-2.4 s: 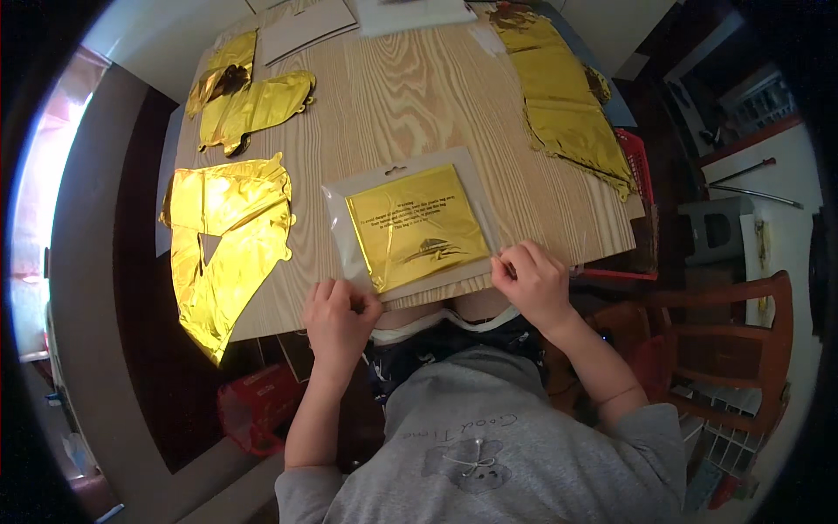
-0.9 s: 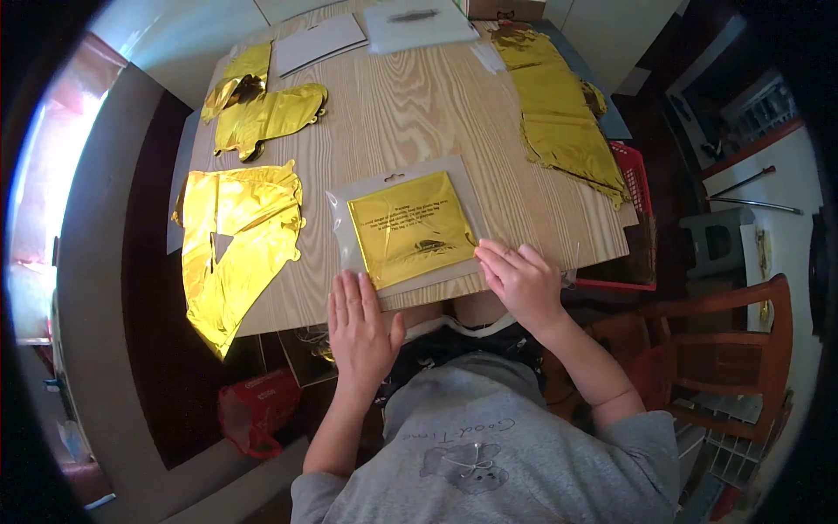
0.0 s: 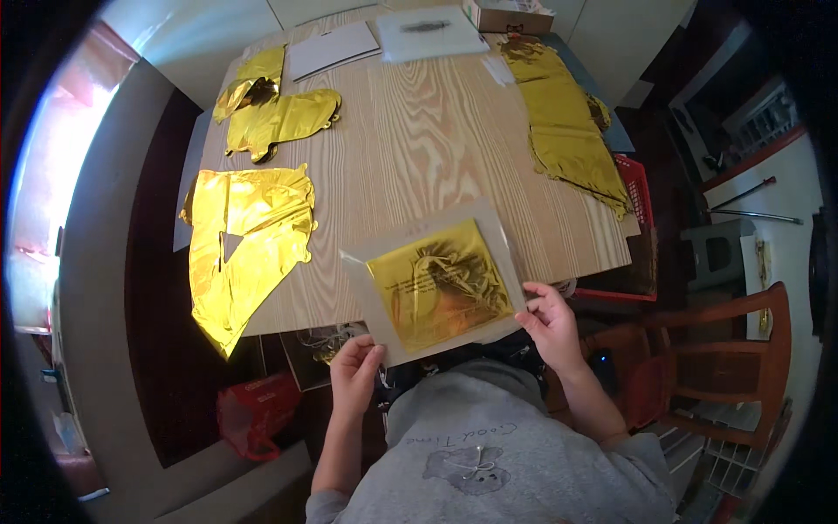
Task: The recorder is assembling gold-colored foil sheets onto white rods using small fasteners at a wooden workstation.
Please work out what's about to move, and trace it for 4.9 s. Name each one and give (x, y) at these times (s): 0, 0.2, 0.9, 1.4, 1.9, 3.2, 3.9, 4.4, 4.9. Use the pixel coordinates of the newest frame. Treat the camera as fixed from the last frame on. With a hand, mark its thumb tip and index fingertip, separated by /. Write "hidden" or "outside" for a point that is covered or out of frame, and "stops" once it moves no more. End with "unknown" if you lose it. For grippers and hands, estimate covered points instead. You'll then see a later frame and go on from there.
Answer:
clear packet with folded gold foil: (436, 283) (432, 234) (413, 212) (408, 198) (410, 206) (408, 216) (428, 185) stops
left hand: (378, 349)/(377, 340) (351, 310)/(350, 307) (335, 231)/(333, 203) (348, 227)/(328, 193) (352, 231)/(330, 197) (352, 236)/(333, 199) (431, 194)/(412, 158) (441, 205)/(412, 159) (475, 299)/(478, 285)
right hand: (517, 313)/(525, 289) (534, 274)/(541, 246) (494, 192)/(503, 180) (501, 236)/(486, 207) (504, 235)/(499, 226) (496, 249)/(491, 231) (470, 184)/(471, 161) (445, 178)/(445, 155) (522, 239)/(486, 244)

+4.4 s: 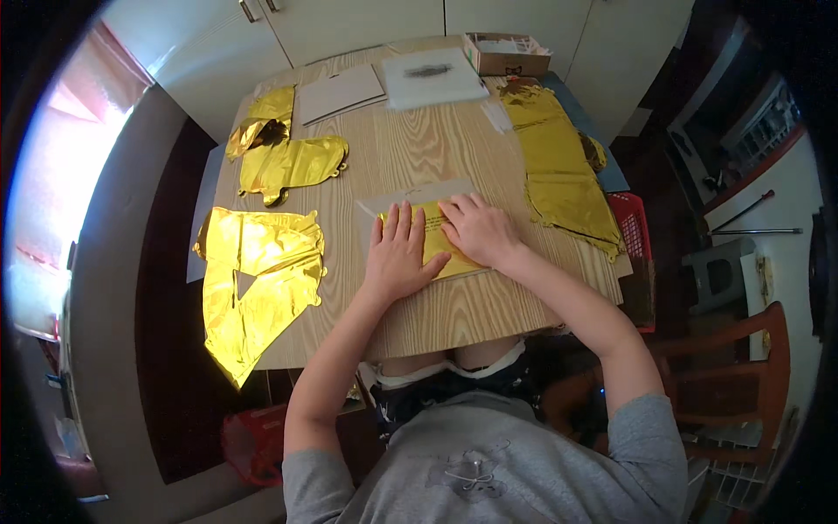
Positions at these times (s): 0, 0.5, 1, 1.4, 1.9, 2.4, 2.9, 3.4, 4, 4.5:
long bundle of white ribbons: (453, 368) (453, 368) (453, 368) (453, 368) (449, 375) (441, 397) (387, 350) (463, 228) (427, 226) (434, 224)
left hand: (442, 253)/(415, 209) (472, 343)/(476, 329) (329, 399)/(333, 402) (336, 412)/(339, 414) (356, 393)/(353, 382) (332, 413)/(337, 400) (148, 346)/(155, 348) (175, 286)/(176, 294) (197, 272)/(188, 258) (442, 262)/(436, 231)
right hand: (446, 227)/(446, 204) (511, 291)/(479, 297) (441, 391)/(427, 368) (475, 376)/(462, 356) (474, 381)/(475, 374) (544, 383)/(541, 371) (656, 281)/(652, 282) (655, 192)/(653, 190) (563, 197)/(558, 185) (461, 224)/(461, 223)

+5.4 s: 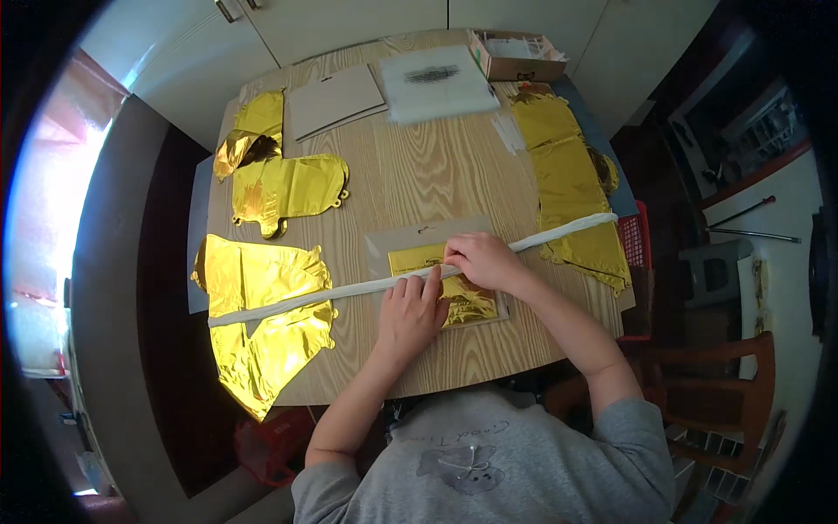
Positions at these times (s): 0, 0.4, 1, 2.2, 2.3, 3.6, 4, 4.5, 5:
single white ribbon: hidden hidden (444, 235) hidden hidden (392, 210) (395, 222) (368, 157) (381, 198)
left hand: (444, 301)/(437, 268) (445, 301)/(439, 269) (443, 300)/(437, 269) (393, 206)/(402, 208) (391, 206)/(402, 209) (371, 194)/(375, 205) (365, 208)/(370, 201) (376, 195)/(383, 193) (373, 205)/(388, 200)
right hand: (449, 260)/(454, 258) (448, 261)/(453, 260) (457, 227)/(456, 224) (433, 191)/(418, 164) (425, 206)/(407, 179) (403, 230)/(409, 228) (411, 232)/(415, 223) (409, 220)/(409, 217) (417, 199)/(419, 202)

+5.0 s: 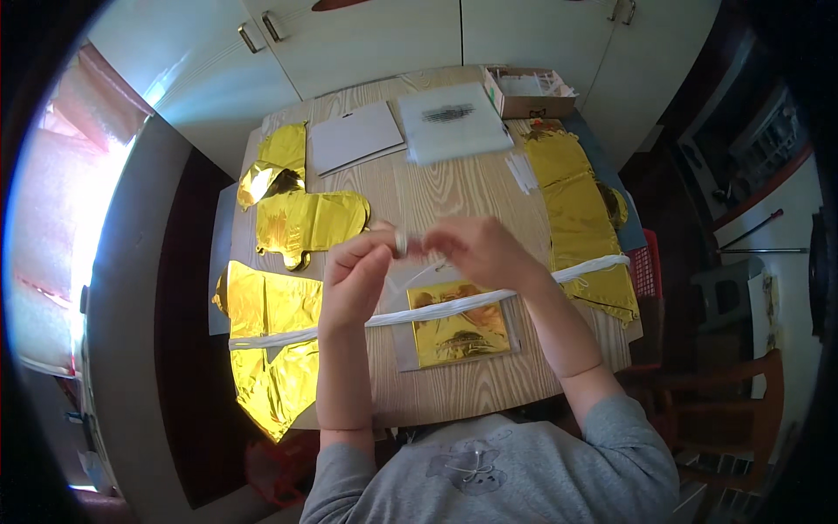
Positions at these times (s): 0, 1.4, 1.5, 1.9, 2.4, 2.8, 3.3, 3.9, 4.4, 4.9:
single white ribbon: (401, 242) (413, 234) (404, 214) (403, 215) (404, 221) (430, 244) (419, 236) (407, 244) (392, 196) (397, 187)
left hand: (394, 249)/(408, 245) (403, 245)/(415, 238) (403, 235)/(413, 222) (401, 234)/(412, 217) (404, 245)/(416, 228) (429, 260)/(432, 248) (419, 249)/(426, 244) (414, 254)/(409, 241) (339, 211)/(332, 201) (310, 219)/(306, 207)
right hand: (433, 244)/(435, 246) (425, 249)/(428, 245) (426, 257)/(429, 252) (423, 247)/(424, 242) (423, 248)/(425, 239) (432, 245)/(445, 237) (434, 240)/(427, 229) (423, 247)/(422, 244) (405, 189)/(407, 188) (409, 177)/(412, 179)

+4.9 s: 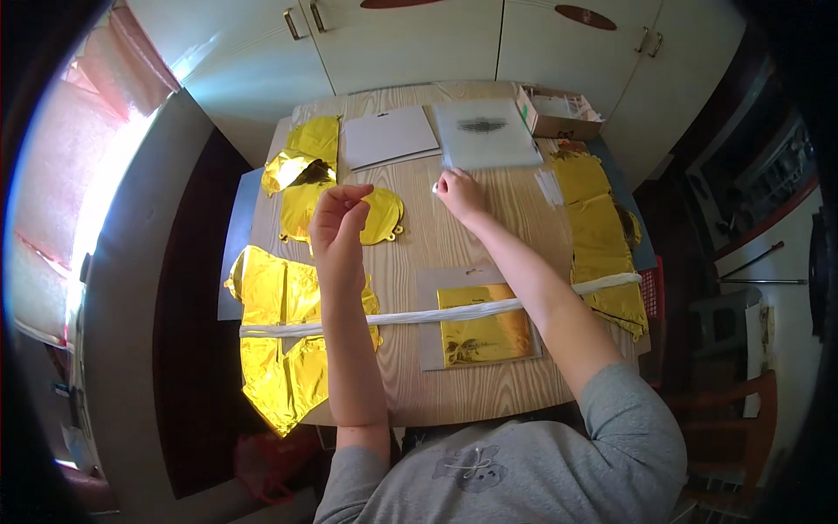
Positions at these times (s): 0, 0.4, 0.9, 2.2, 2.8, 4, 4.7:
single white ribbon: hidden hidden hidden (488, 240) (448, 229) (457, 260) (451, 218)
left hand: (362, 204)/(361, 191) (371, 203)/(370, 189) (444, 253)/(443, 248) (481, 248)/(481, 242) (419, 203)/(422, 193) (442, 256)/(454, 250) (451, 241)/(459, 241)
right hand: (442, 181)/(445, 184) (450, 183)/(450, 184) (470, 304)/(471, 300) (487, 258)/(482, 232) (470, 255)/(465, 265) (476, 259)/(477, 259) (467, 267)/(468, 265)

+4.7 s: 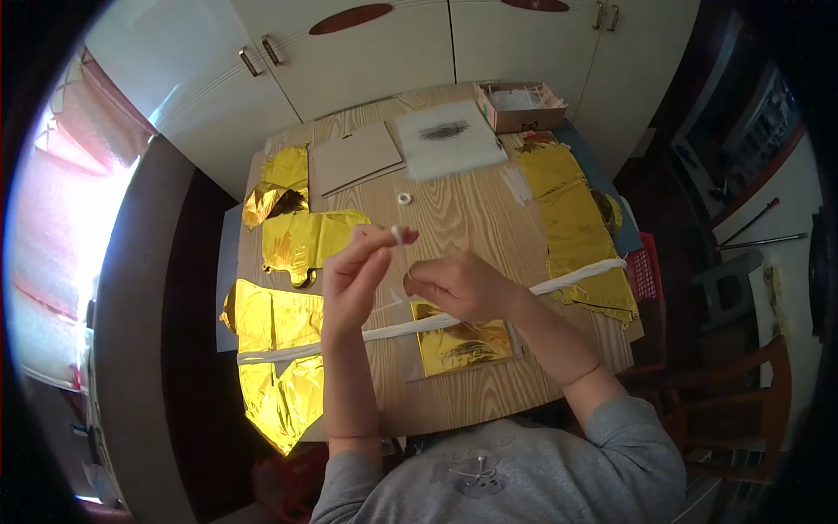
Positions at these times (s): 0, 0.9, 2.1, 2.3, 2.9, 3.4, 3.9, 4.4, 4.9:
single white ribbon: (397, 236) (407, 242) (401, 237) (418, 269) (425, 261) (410, 229) (406, 216) (418, 218) (425, 229)
left hand: (398, 258)/(407, 257) (399, 264)/(412, 253) (398, 258)/(407, 249) (407, 275)/(420, 265) (419, 270)/(425, 263) (409, 250)/(416, 222) (402, 252)/(407, 210) (412, 260)/(418, 210) (421, 249)/(432, 222)
right hand: (419, 281)/(423, 278) (428, 275)/(431, 267) (417, 280)/(422, 276) (425, 259)/(430, 255) (433, 251)/(438, 246) (424, 248)/(427, 241) (426, 249)/(433, 239) (434, 236)/(436, 235) (436, 241)/(438, 240)

